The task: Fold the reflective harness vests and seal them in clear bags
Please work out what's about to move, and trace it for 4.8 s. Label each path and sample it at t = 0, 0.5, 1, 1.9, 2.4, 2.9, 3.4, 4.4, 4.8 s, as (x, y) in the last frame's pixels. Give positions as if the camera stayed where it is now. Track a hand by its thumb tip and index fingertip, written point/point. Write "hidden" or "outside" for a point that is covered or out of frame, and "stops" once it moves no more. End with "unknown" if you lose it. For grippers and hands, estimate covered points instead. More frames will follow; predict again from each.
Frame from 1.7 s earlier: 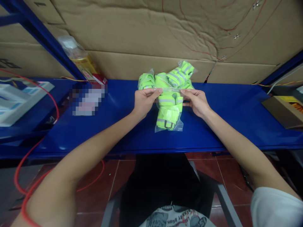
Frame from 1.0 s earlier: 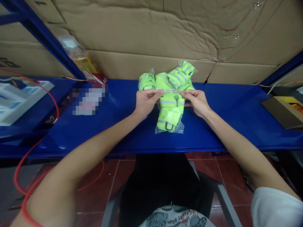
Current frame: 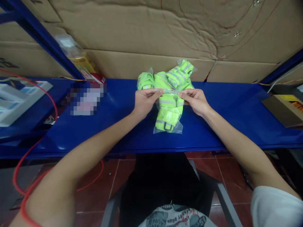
bagged neon reflective vest: (169, 112) (170, 114) (170, 115) (170, 118) (172, 120) (171, 119) (172, 120) (172, 124) (172, 126)
left hand: (165, 90)/(163, 92) (168, 93)/(166, 94) (168, 93)/(166, 94) (171, 97)/(169, 96) (172, 99)/(170, 98) (170, 97)/(167, 96) (172, 99)/(169, 98) (174, 100)/(167, 104) (170, 103)/(163, 106)
right hand: (177, 94)/(178, 95) (173, 99)/(176, 97) (175, 98)/(177, 98) (171, 101)/(173, 100) (170, 102)/(172, 99) (171, 102)/(174, 99) (170, 103)/(173, 100) (170, 105)/(172, 105) (172, 108)/(173, 109)

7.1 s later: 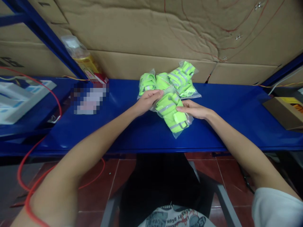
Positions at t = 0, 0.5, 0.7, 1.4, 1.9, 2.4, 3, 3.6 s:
bagged neon reflective vest: (173, 112) (215, 67) (203, 83) (201, 86) (208, 88) stops
bagged neon reflective vest: (147, 83) (148, 83) (149, 84) (143, 76) (145, 74) (175, 106) (178, 102) (179, 105)
left hand: (166, 92)/(160, 102) (152, 86)/(145, 81) (158, 93)/(149, 81) (145, 81)/(139, 74) (138, 79)/(137, 71) (167, 92)/(166, 96) (168, 97)/(165, 98) (172, 97)/(167, 104)
right hand: (175, 108)/(174, 112) (204, 80)/(217, 69) (198, 89)/(206, 78) (195, 93)/(195, 87) (182, 95)/(183, 87) (179, 95)/(179, 92) (178, 100)/(180, 94) (175, 110)/(182, 103)

